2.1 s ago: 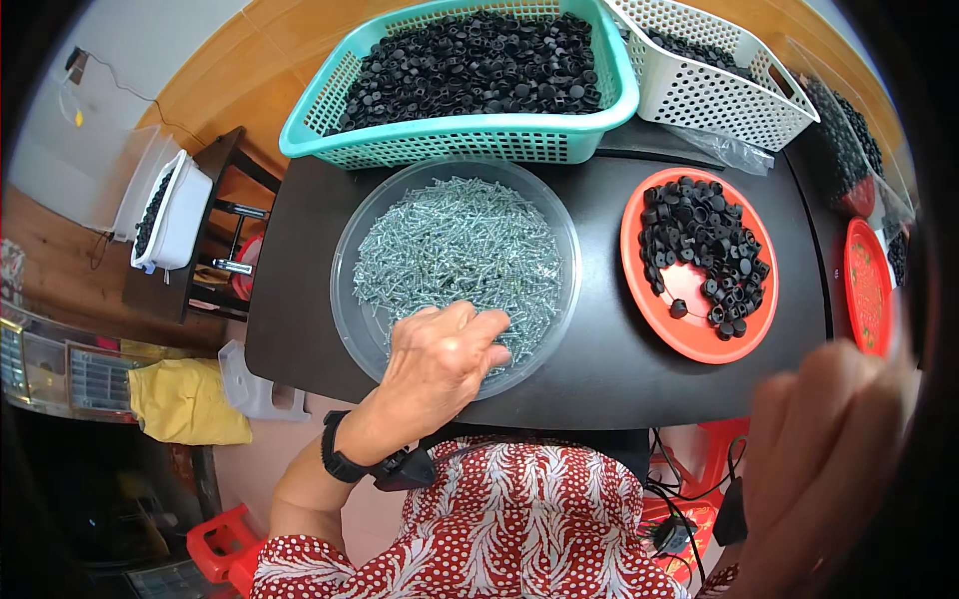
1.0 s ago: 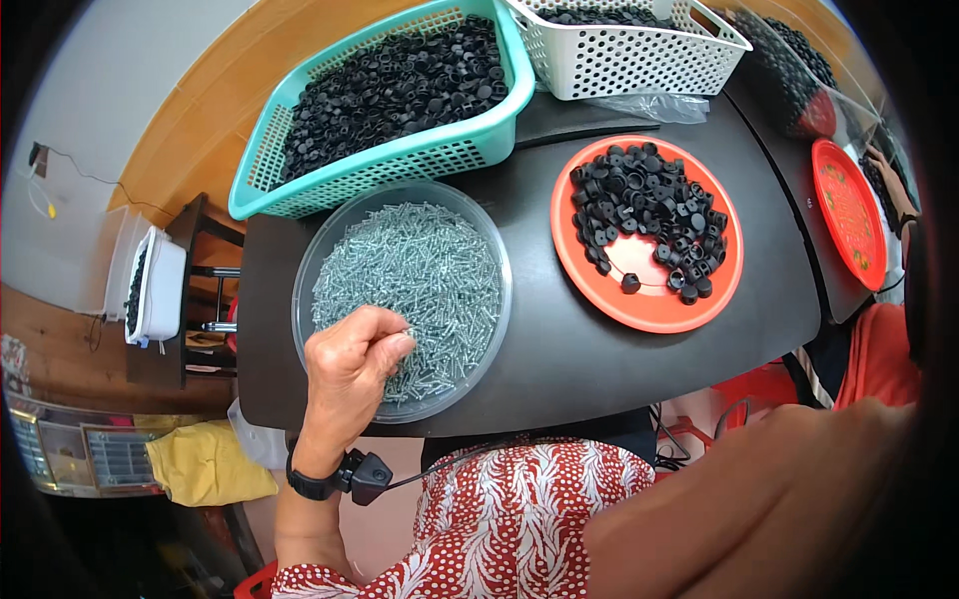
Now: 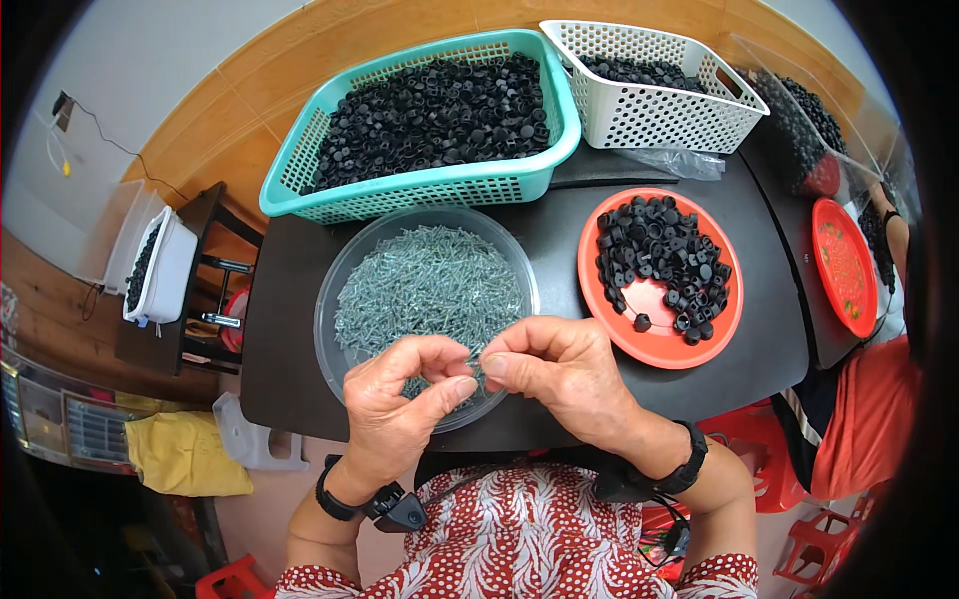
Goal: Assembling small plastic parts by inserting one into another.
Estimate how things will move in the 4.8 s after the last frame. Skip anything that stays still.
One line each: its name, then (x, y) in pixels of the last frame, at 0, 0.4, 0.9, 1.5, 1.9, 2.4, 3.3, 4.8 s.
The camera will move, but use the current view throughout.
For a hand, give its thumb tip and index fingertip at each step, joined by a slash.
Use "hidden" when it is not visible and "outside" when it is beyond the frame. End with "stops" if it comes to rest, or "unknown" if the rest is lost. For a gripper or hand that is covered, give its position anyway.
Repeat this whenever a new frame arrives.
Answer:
small silver screw: (475, 364) (489, 368) (485, 365) (476, 363) (477, 373) (463, 367) (479, 370) (537, 378)
small black plastic insert: hidden hidden hidden hidden hidden hidden (603, 303) (547, 376)
left hand: (471, 383)/(459, 361) (495, 388)/(487, 357) (469, 360)/(476, 354) (465, 361)/(464, 351) (466, 367)/(468, 351) (464, 372)/(469, 360) (478, 374)/(485, 365) (532, 387)/(531, 375)
right hand: (491, 363)/(485, 366) (504, 367)/(496, 374) (509, 372)/(500, 368) (582, 374)/(581, 361) (643, 315)/(649, 308) (617, 309)/(623, 301) (618, 309)/(618, 300) (563, 379)/(551, 356)

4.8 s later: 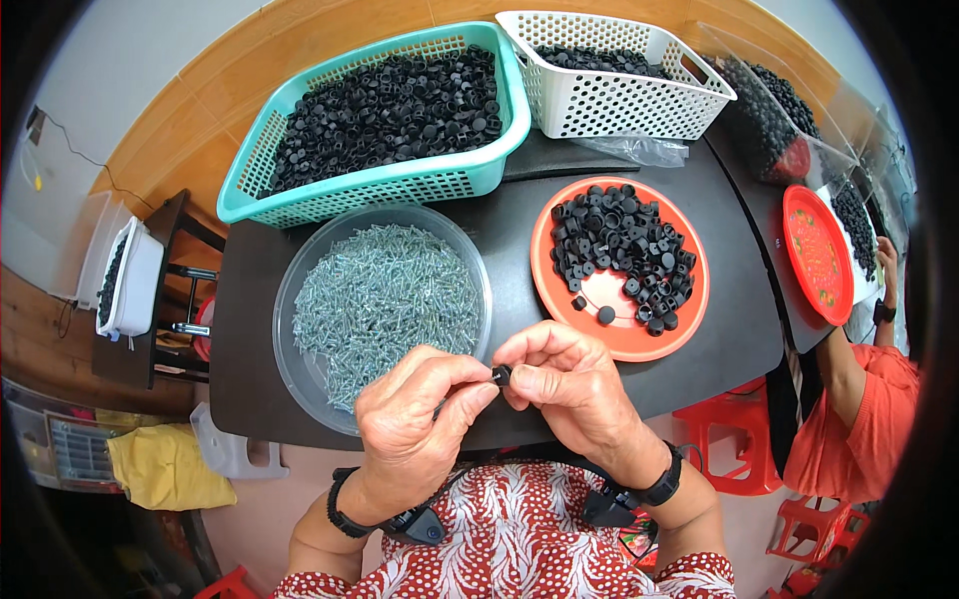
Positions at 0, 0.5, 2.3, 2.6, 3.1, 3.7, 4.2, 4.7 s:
small silver screw: (490, 377) (489, 378) (495, 374) (492, 371) (513, 379) (682, 367) (646, 376) (532, 390)
small black plastic insert: (502, 374) (496, 378) (502, 374) (504, 370) (518, 380) (691, 369) (658, 377) (547, 389)
round black plastic cap: (605, 314) (605, 314) (605, 314) (605, 314) (605, 314) (588, 344) (568, 377) (483, 367)
left hand: (486, 386)/(483, 374) (479, 393)/(481, 385) (489, 369)/(482, 369) (484, 382)/(481, 371) (503, 386)/(508, 381) (608, 323)/(608, 310) (569, 380)/(574, 360) (473, 377)/(485, 351)
right hand: (517, 377)/(505, 353) (508, 387)/(501, 359) (513, 379)/(507, 358) (514, 375)/(507, 357) (525, 389)/(522, 368) (702, 374)/(699, 351) (666, 385)/(667, 357) (553, 401)/(554, 373)

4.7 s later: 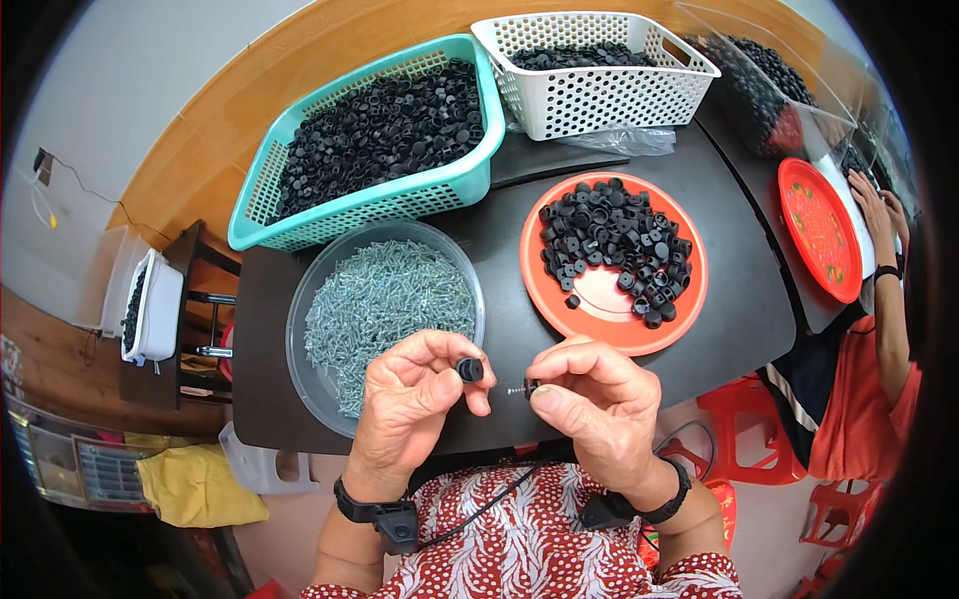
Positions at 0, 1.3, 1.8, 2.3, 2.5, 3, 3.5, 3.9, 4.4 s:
small silver screw: (517, 389) (543, 374) (523, 381) (519, 388) (517, 389) (516, 384) stops
small black plastic insert: (532, 388) (556, 375) (539, 382) (532, 390) (526, 389) (526, 384) (519, 384) (521, 381) (525, 378)
round black plastic cap: (469, 368) (520, 367) (503, 378) (501, 383) (500, 383) (504, 382) stops
left hand: (455, 378)/(473, 353) (515, 382)/(518, 345) (511, 401)/(505, 356) (487, 394)/(506, 360) (486, 393)/(505, 359) (495, 393)/(508, 358) (507, 395)/(509, 358) stops
right hand: (538, 400)/(538, 372) (561, 387)/(568, 358) (543, 398)/(549, 369) (534, 401)/(540, 376) (530, 398)/(538, 377) (530, 396)/(540, 379) (528, 397)/(532, 374) (525, 397)/(530, 365) (531, 392)/(531, 357)

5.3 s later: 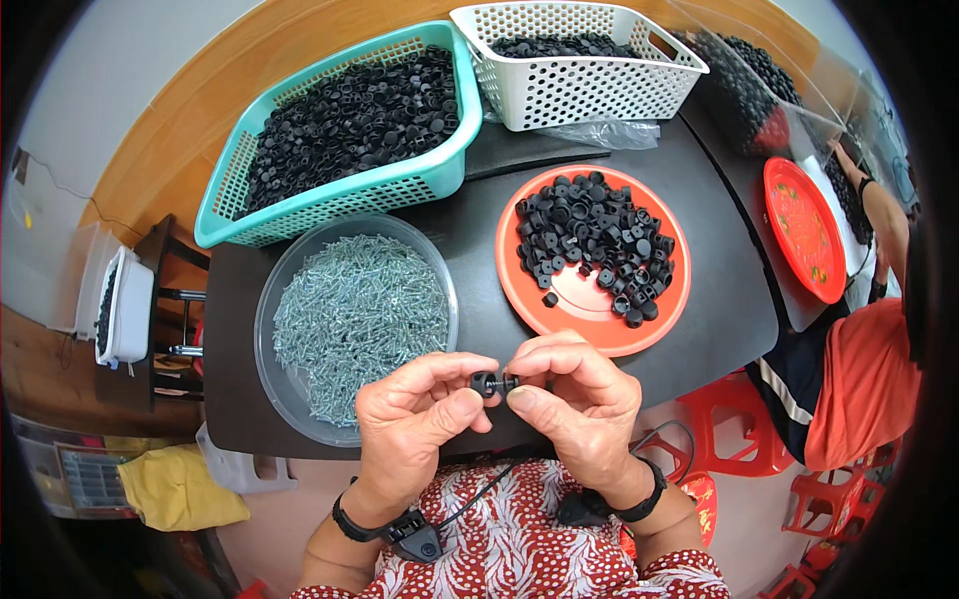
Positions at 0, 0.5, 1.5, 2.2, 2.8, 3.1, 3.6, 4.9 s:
round black plastic cap: (482, 383) (484, 385) (490, 387) (485, 384) (493, 386) (496, 388) (492, 386) (507, 383)
left hand: (483, 398)/(487, 362) (476, 403)/(484, 362) (490, 402)/(490, 360) (490, 400)/(480, 357) (495, 404)/(484, 366) (499, 404)/(490, 365) (494, 404)/(486, 363) (509, 402)/(496, 368)
right hand: (517, 399)/(520, 366) (514, 400)/(524, 376) (517, 401)/(525, 380) (498, 407)/(511, 379) (510, 404)/(518, 373) (514, 408)/(520, 372) (507, 404)/(518, 373) (520, 389)/(520, 365)

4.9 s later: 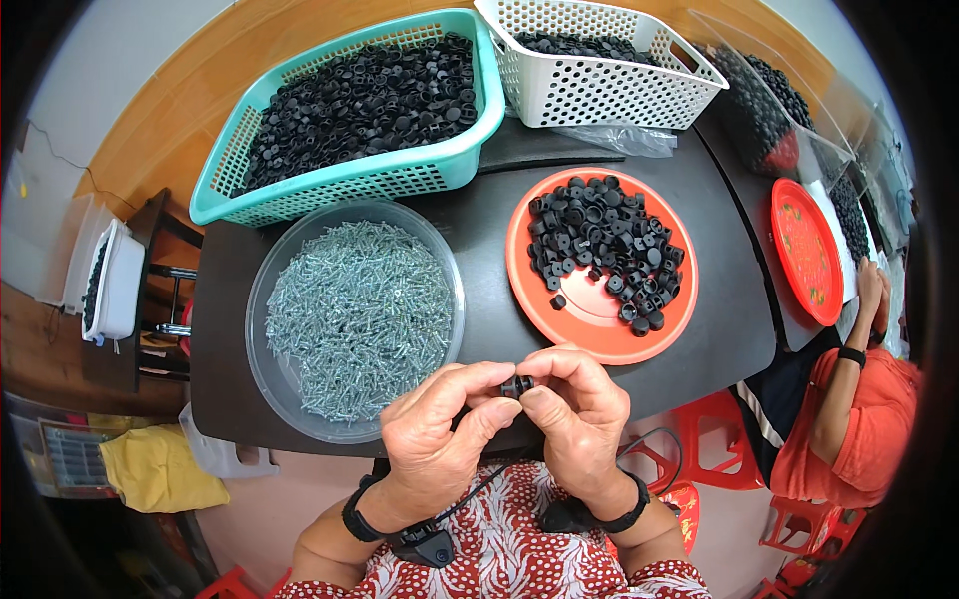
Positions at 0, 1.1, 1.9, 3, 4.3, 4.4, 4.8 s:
right hand: (523, 393)/(525, 368) (517, 399)/(531, 378) (532, 407)/(551, 383) (534, 407)/(545, 384) (522, 408)/(541, 383) stops

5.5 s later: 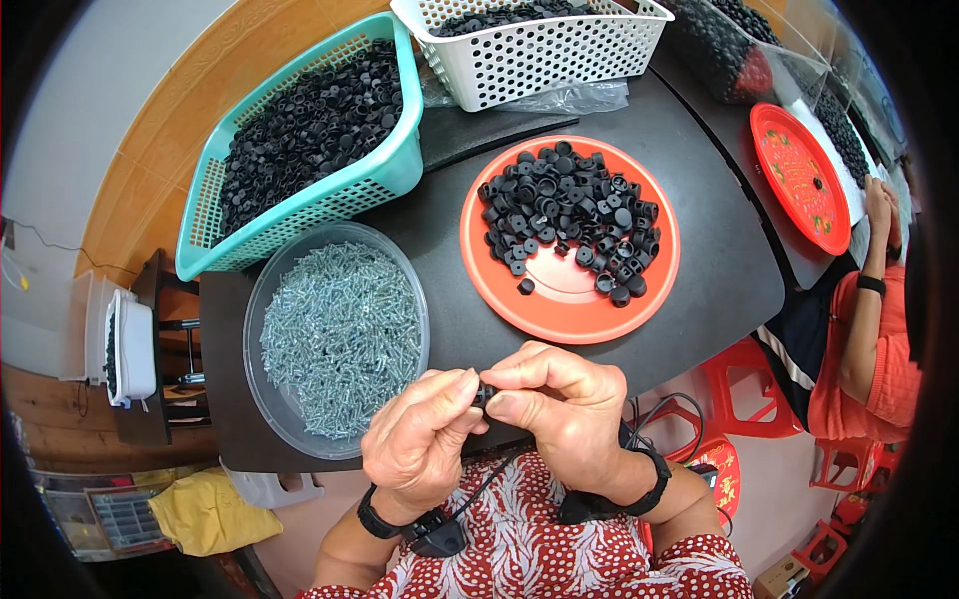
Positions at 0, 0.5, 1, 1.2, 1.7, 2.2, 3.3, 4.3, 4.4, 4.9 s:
small silver screw: hidden hidden hidden hidden hidden hidden (356, 378) (343, 361) (344, 361) (358, 391)
left hand: (483, 404)/(470, 378) (478, 404)/(473, 382) (471, 407)/(461, 384) (465, 407)/(456, 380) (464, 407)/(462, 359) (331, 385)/(325, 361) (352, 372)/(361, 375) (340, 369)/(344, 367) (337, 369)/(343, 368) (355, 393)/(359, 386)
right hand: (489, 404)/(489, 384) (490, 406)/(486, 385) (479, 415)/(479, 386) (474, 409)/(475, 382) (462, 411)/(457, 379) outside (375, 377)/(368, 366) (369, 362)/(369, 350) (369, 366)/(368, 353) (369, 382)/(377, 385)

